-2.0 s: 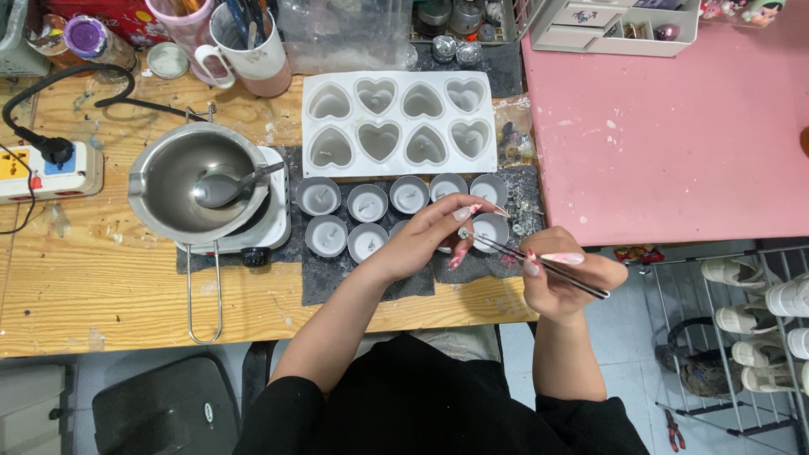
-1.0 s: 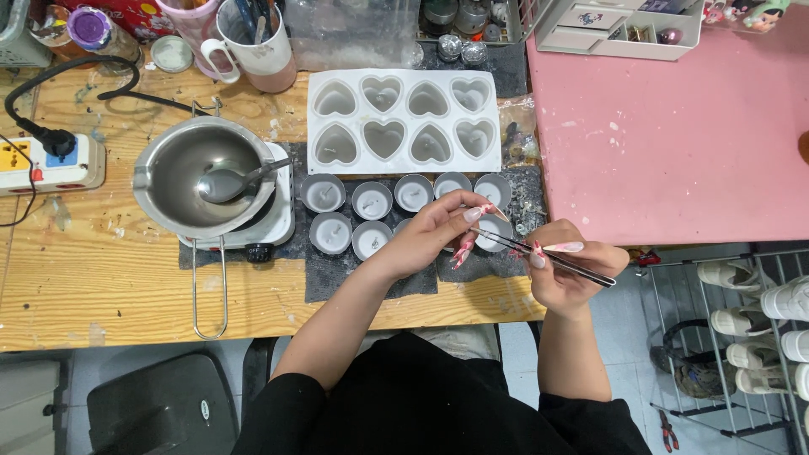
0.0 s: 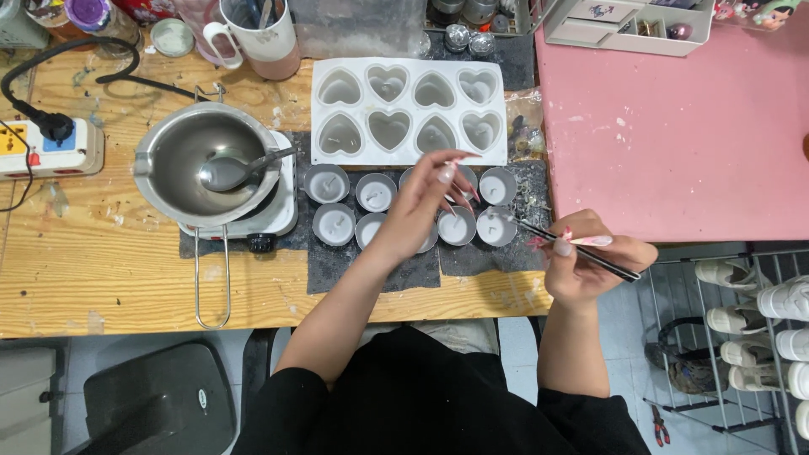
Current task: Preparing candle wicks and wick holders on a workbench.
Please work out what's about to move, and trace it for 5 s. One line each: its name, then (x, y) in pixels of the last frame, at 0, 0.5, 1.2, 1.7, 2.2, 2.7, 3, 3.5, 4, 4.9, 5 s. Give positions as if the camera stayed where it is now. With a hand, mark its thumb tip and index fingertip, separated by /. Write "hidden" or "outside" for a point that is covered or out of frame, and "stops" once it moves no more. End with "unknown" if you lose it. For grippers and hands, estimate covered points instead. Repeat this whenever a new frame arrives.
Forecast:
metal tweezers: (571, 249) (551, 216) (476, 179) (466, 173) (474, 172) (484, 173) (487, 175) (488, 180) (491, 175) (361, 72) (343, 70)
short wick with round metal holder: (450, 200) (477, 203) (447, 167) (445, 165) (453, 169) (450, 169) (451, 167) (450, 169) (447, 168) (342, 82) (334, 82)
left hand: (449, 172)/(465, 157) (464, 207)/(478, 191) (434, 177)/(438, 148) (439, 175)/(439, 144) (437, 178)/(440, 155) (438, 180)/(438, 159) (435, 176)/(435, 156) (434, 176)/(437, 159) (434, 176)/(436, 156) (418, 173)/(403, 170) (414, 172)/(398, 168)
right hand: (560, 237)/(608, 239) (545, 205)/(583, 201) (454, 180)/(461, 164) (463, 177)/(463, 165) (468, 179)/(464, 161) (467, 176)/(461, 162) (469, 174)/(464, 160) (465, 175)/(463, 160) (464, 172)/(461, 156) (358, 78)/(352, 68) (347, 77)/(342, 70)

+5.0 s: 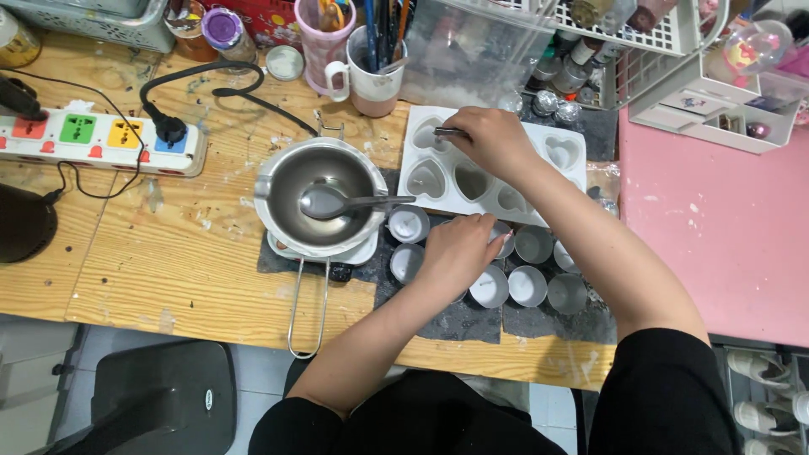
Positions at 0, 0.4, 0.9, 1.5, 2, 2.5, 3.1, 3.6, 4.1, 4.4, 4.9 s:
metal tweezers: (450, 131) (436, 126) (433, 130) (438, 125) (601, 164) (627, 279) (624, 315) (656, 327) (665, 322) (658, 311) (650, 303)
short wick with round metal holder: hidden hidden hidden hidden hidden hidden (603, 300) (615, 298) (641, 299) (642, 300) (647, 301)
left hand: (501, 240)/(485, 233) (501, 235)/(481, 232) (502, 235)/(481, 233) (502, 235)/(482, 231) (504, 233)/(486, 227) (533, 269)/(540, 250) (581, 311)/(598, 290) (606, 298)/(622, 282) (650, 300)/(637, 291) (651, 303)/(636, 294) (662, 312)/(642, 296)
right hand: (452, 138)/(448, 131) (443, 135)/(439, 126) (442, 137)/(436, 126) (439, 134)/(438, 124) (569, 160)/(569, 149) (610, 282)/(620, 274) (603, 315)/(621, 303) (625, 313)/(629, 304) (654, 306)/(657, 311) (648, 306)/(632, 314) (649, 304)/(626, 298)

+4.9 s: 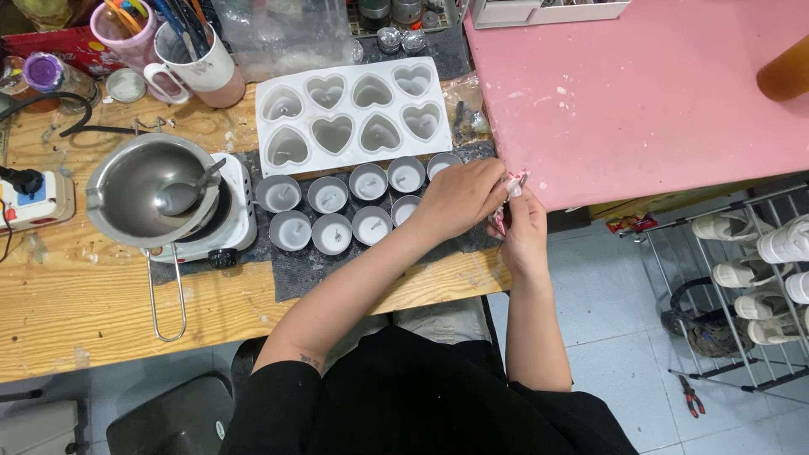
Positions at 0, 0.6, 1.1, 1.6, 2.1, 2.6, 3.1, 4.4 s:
metal tweezers: (520, 185) (527, 191) (508, 196) (512, 200) (547, 198) hidden hidden (474, 198)
short wick with round metal holder: (512, 183) (482, 157) (490, 180) (488, 171) (502, 179) (505, 189) (486, 202) (468, 192)
left hand: (510, 185)/(494, 178) (475, 162)/(467, 182) (484, 184)/(472, 190) (482, 177)/(466, 186) (490, 182)/(486, 178) (496, 195)/(492, 192) (477, 206)/(466, 205) (453, 201)/(447, 175)
right hand: (518, 186)/(499, 188) (513, 179)/(518, 192) (492, 190)/(488, 199) (499, 186)/(498, 203) (535, 190)/(527, 208) (522, 194)/(510, 200) (496, 206)/(483, 211) (477, 195)/(456, 210)

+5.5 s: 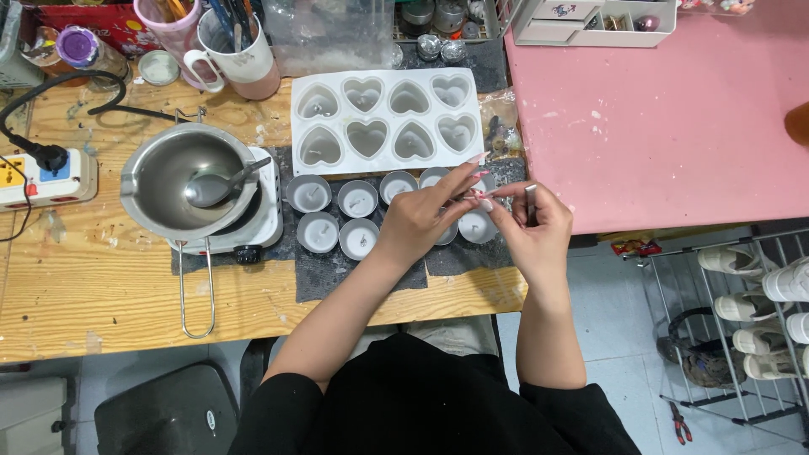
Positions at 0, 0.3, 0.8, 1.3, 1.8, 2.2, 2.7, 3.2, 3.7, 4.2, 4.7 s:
metal tweezers: (530, 202) (525, 198) (537, 197) (532, 199) (524, 204) (513, 175) (419, 85) (408, 89) (408, 92) (411, 91) (551, 117)
short wick with round metal holder: (482, 195) (480, 192) (487, 194) (484, 195) (480, 197) (467, 166) (403, 94) (401, 94) (401, 96) (403, 94) (412, 100)
left hand: (476, 206)/(473, 157) (481, 211)/(483, 167) (473, 210)/(479, 186) (473, 207)/(474, 188) (470, 208)/(470, 189) (431, 215)/(425, 183) (425, 221)/(423, 197) (423, 222)/(422, 199) (424, 221)/(421, 199) (424, 220)/(421, 198) (430, 221)/(432, 190)
right hand: (490, 202)/(497, 195) (488, 196)/(492, 194) (498, 192)/(503, 195) (497, 197)/(502, 188) (493, 198)/(493, 188) (483, 169)/(486, 160) (410, 92)/(423, 86) (410, 98)/(413, 88) (413, 102)/(412, 89) (414, 99)/(411, 87) (524, 120)/(524, 107)

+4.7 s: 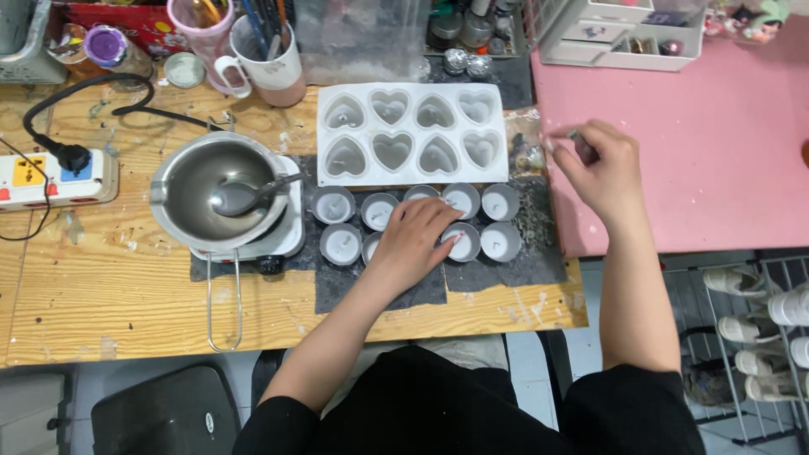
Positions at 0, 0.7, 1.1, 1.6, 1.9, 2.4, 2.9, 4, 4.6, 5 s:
metal tweezers: (582, 147) (557, 220) (557, 225) (548, 255) (525, 242) (529, 237) (528, 239) (520, 234) (463, 205) (457, 162)
short wick with round metal holder: hidden hidden (534, 222) (527, 236) (506, 232) (506, 231) (502, 228) (498, 222) (446, 193) (411, 154)
left hand: (453, 243)/(458, 213) (529, 241)/(535, 208) (529, 228)/(539, 202) (525, 239)/(511, 235) (507, 226)/(496, 229) (501, 229)/(489, 222) (498, 224)/(494, 240) (495, 220)/(487, 233) (425, 193)/(434, 210) (404, 198)/(392, 203)
right hand: (554, 148)/(555, 135) (548, 229)/(558, 210) (551, 232)/(560, 220) (528, 253)/(539, 246) (517, 249)/(524, 238) (519, 232)/(519, 232) (513, 235)/(513, 235) (508, 225)/(509, 222) (458, 208)/(459, 200) (422, 154)/(423, 145)

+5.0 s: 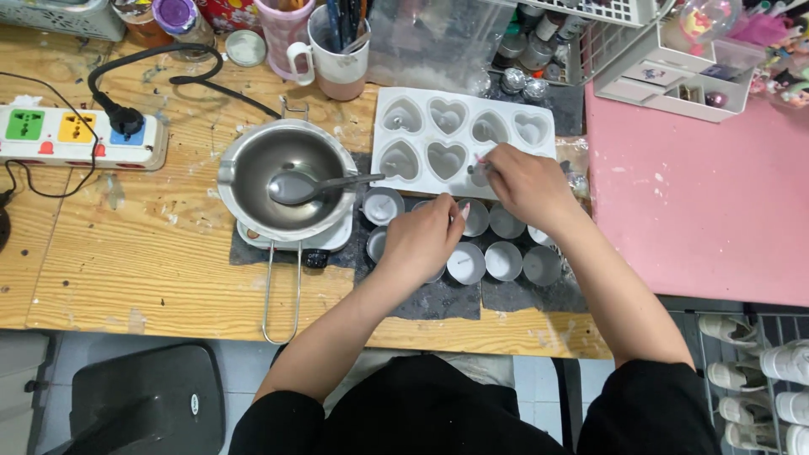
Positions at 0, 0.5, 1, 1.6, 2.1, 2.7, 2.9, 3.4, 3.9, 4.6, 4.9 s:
metal tweezers: (522, 185) (516, 137) (514, 136) (514, 137) (520, 136) (629, 215) (663, 258) (611, 273) (581, 255) (537, 237) (542, 233)
short wick with round metal holder: (474, 169) (441, 157) (439, 159) (440, 158) (441, 156) (448, 165) stops
left hand: (465, 213)/(450, 216) (460, 222)/(444, 212) (465, 218)/(450, 208) (464, 217)/(449, 206) (464, 217)/(450, 207) (460, 218)/(452, 199) (464, 220)/(465, 194) (474, 255)/(482, 228) (498, 262)/(509, 224) (502, 264)/(514, 212) (500, 264)/(512, 215)
right hand: (489, 172)/(493, 164) (452, 161)/(447, 147) (448, 163)/(448, 152) (448, 161)/(449, 152) (453, 160)/(452, 149) (613, 199)/(607, 194) (672, 254)/(653, 246) (607, 274)/(609, 263) (577, 254)/(588, 248) (526, 241)/(530, 229) (534, 233)/(543, 224)

